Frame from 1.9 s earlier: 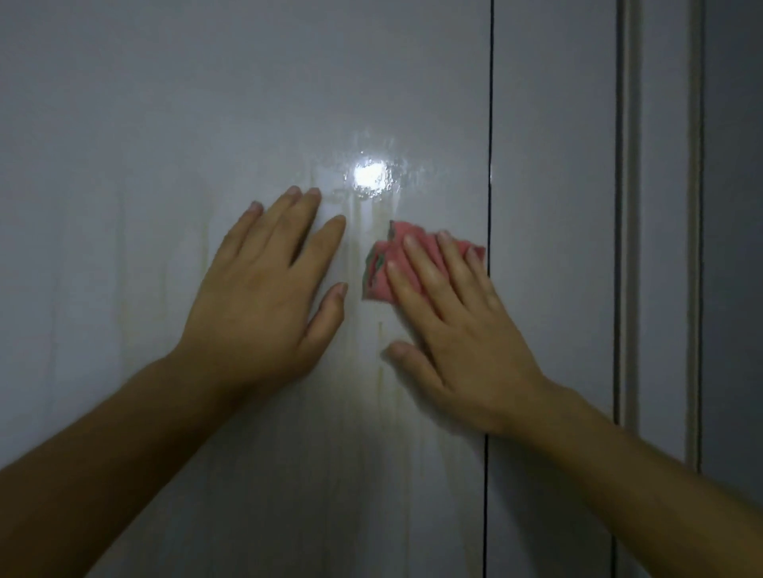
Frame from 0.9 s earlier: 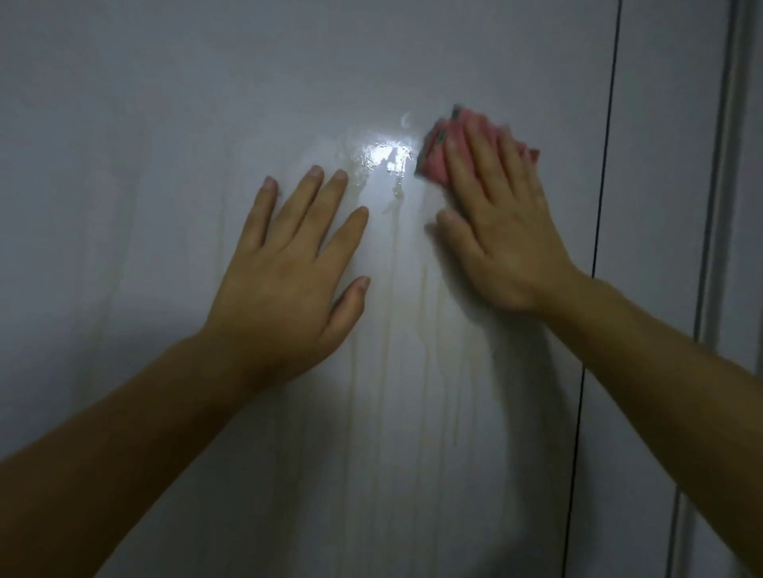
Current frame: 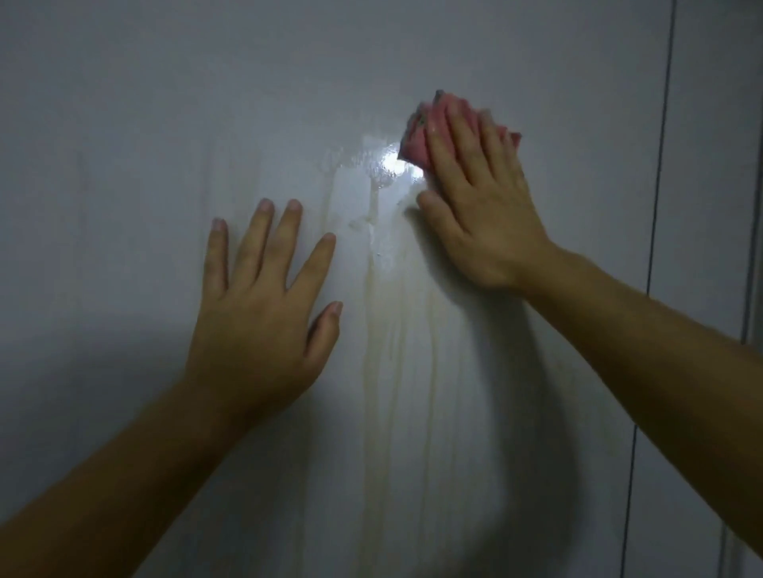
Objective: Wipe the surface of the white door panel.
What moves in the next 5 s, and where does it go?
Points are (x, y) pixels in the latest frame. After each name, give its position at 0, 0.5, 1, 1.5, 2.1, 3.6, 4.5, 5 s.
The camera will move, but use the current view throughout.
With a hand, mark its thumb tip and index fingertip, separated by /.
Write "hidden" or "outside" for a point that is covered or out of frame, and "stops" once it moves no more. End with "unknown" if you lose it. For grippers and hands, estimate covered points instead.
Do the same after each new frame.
pink cleaning cloth: (453, 135) (379, 145) (299, 199) (160, 222) (5, 156) (341, 353) (495, 341) (547, 335)
left hand: (329, 299)/(313, 233) (273, 309)/(264, 241) (162, 317)/(137, 245) (76, 348)/(54, 267) (67, 421)/(42, 336) (220, 405)/(210, 330) (402, 394)/(394, 327) (454, 398)/(449, 336)
right hand: (419, 192)/(441, 119) (345, 216)/(355, 134) (268, 273)/(274, 187) (145, 305)/(139, 216) (7, 229)/outside (316, 421)/(318, 343) (468, 403)/(478, 333) (522, 383)/(536, 320)

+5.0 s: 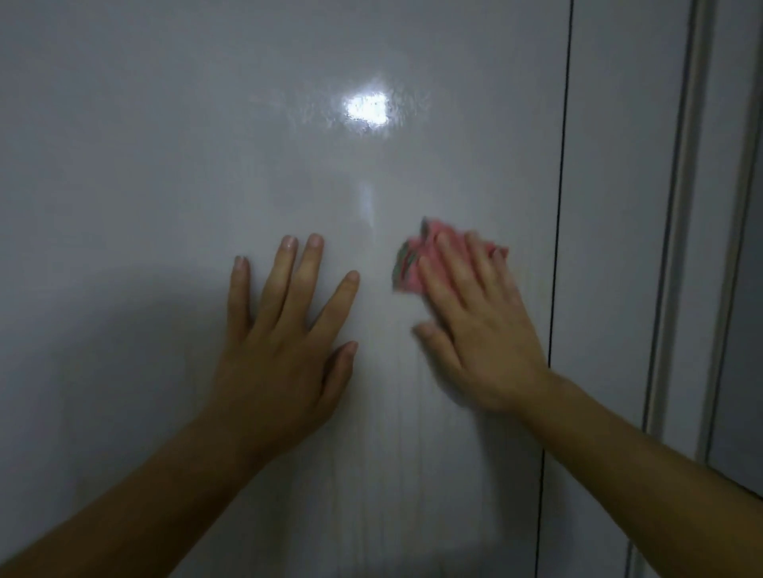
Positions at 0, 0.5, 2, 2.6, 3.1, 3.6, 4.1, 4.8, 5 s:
pink cleaning cloth: (445, 260) (546, 203) (597, 345) (546, 373) (539, 314) (519, 290) (467, 311) (365, 324) (326, 361)
left hand: (345, 335)/(339, 271) (429, 332)/(428, 270) (508, 341)/(503, 281) (464, 382)/(462, 320) (426, 409)/(412, 343) (421, 408)/(414, 346) (361, 422)/(352, 353) (268, 444)/(254, 367) (214, 461)/(192, 379)
right hand: (422, 313)/(433, 244) (506, 254)/(536, 190) (549, 384)/(588, 332) (497, 416)/(525, 355) (494, 356)/(518, 297) (473, 334)/(505, 276) (421, 364)/(446, 300) (331, 379)/(339, 311) (292, 419)/(296, 350)

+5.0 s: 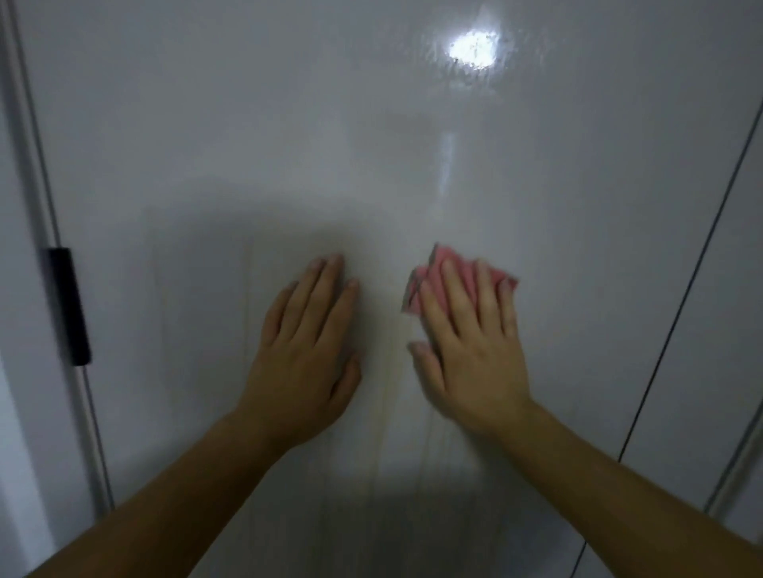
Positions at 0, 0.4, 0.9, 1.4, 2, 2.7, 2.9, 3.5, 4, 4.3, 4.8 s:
pink cleaning cloth: (454, 285) (401, 250) (318, 305) (267, 296) (124, 209) (175, 349) (127, 329) (229, 380) (310, 389) (355, 390) (409, 383)
left hand: (355, 347)/(345, 276) (295, 341)/(288, 278) (225, 343)/(214, 283) (171, 360)/(160, 303) (155, 401)/(140, 343) (155, 431)/(137, 376) (160, 443)/(143, 391) (173, 440)/(155, 385) (200, 440)/(195, 382) (258, 441)/(264, 382) (322, 444)/(326, 385)
right hand: (413, 330)/(430, 269) (363, 302)/(378, 238) (299, 355)/(292, 297) (258, 349)/(239, 292) (128, 268)/(105, 206) (185, 394)/(152, 346) (138, 376)/(105, 329) (225, 429)/(207, 380) (298, 429)/(289, 380) (324, 429)/(329, 377) (379, 423)/(387, 374)

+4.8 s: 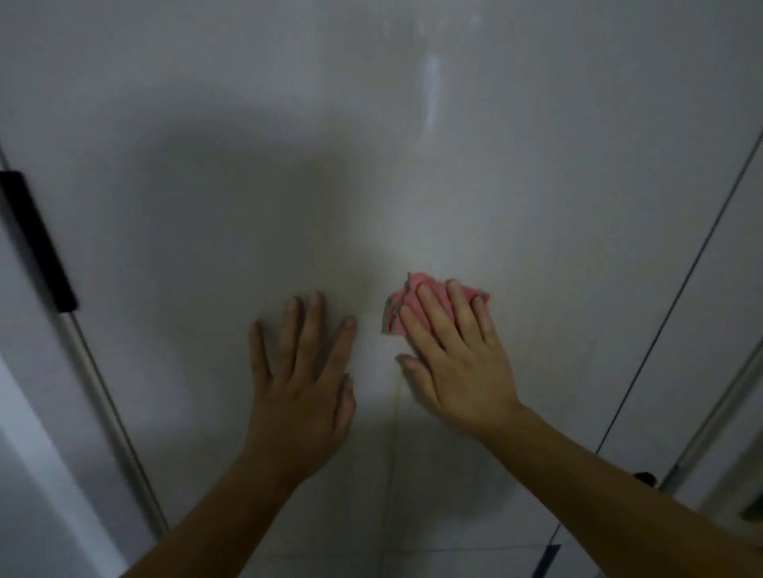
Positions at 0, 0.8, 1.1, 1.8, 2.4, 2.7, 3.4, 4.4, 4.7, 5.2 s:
pink cleaning cloth: (430, 306) (535, 322) (590, 293) (708, 268) (730, 344) (739, 345) (689, 428) (617, 429) (610, 425) (619, 343)
left hand: (344, 375)/(342, 315) (466, 381)/(466, 321) (477, 378)/(477, 317) (584, 360)/(589, 302) (585, 395)/(586, 339) (574, 398)/(577, 344) (524, 447)/(530, 397) (498, 458)/(501, 415) (481, 472)/(485, 430) (469, 469)/(468, 423)
right hand: (402, 350)/(407, 298) (503, 361)/(514, 315) (547, 329)/(569, 278) (650, 301)/(700, 253) (686, 353)/(732, 326) (696, 352)/(742, 338) (665, 417)/(700, 431) (574, 431)/(625, 411) (569, 420)/(622, 403) (581, 353)/(629, 311)

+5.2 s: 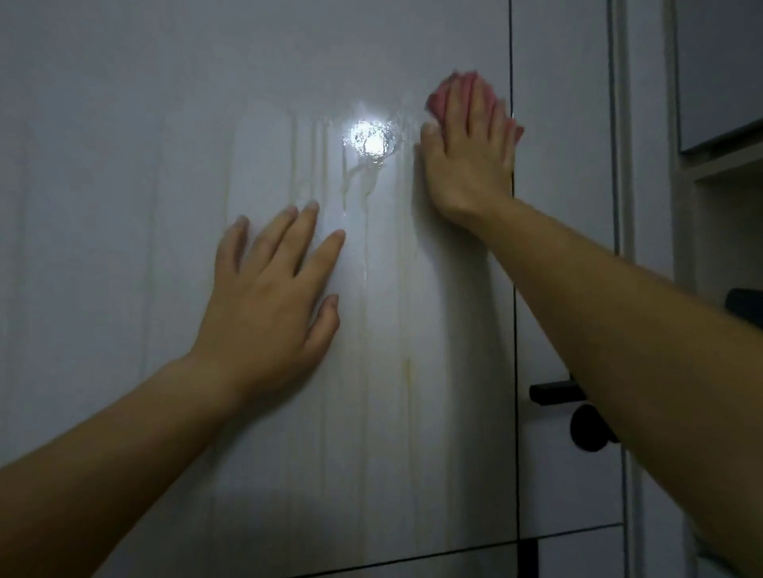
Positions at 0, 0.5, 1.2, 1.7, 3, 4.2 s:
pink cleaning cloth: (471, 113) (416, 158) (415, 218) (373, 123) (209, 133) (79, 221)
left hand: (333, 294)/(330, 236) (318, 306)/(316, 243) (324, 328)/(323, 267) (255, 312)/(254, 245) (84, 290)/(71, 222) outside
right hand: (436, 123)/(468, 79) (376, 192)/(401, 133) (374, 245)/(404, 187) (337, 160)/(354, 95) (187, 187)/(177, 109) (64, 294)/(42, 208)

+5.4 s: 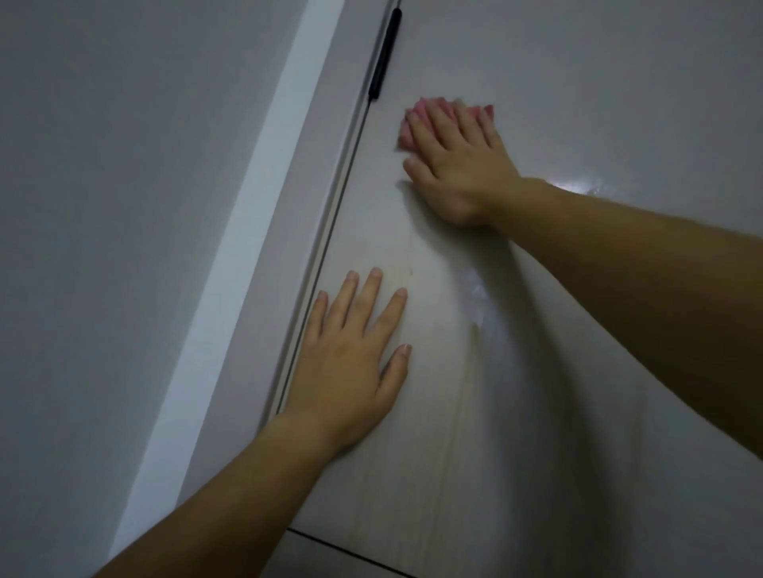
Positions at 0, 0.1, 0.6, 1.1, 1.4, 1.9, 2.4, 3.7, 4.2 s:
pink cleaning cloth: (441, 125) (427, 168) (391, 221) (390, 296) (395, 246) (354, 296) (356, 377) (453, 419) (538, 369)
left hand: (405, 343)/(399, 285) (401, 348)/(396, 290) (393, 365)/(385, 303) (373, 417)/(367, 348) (373, 421)/(364, 352) (347, 478)/(345, 404) (337, 498)/(330, 421) (392, 508)/(388, 429) (439, 505)/(434, 424)
right hand: (406, 158)/(414, 108) (401, 205)/(399, 151) (375, 263)/(360, 209) (389, 347)/(361, 292) (381, 292)/(370, 236) (345, 353)/(329, 293) (363, 437)/(331, 380) (452, 492)/(425, 417) (521, 422)/(511, 353)

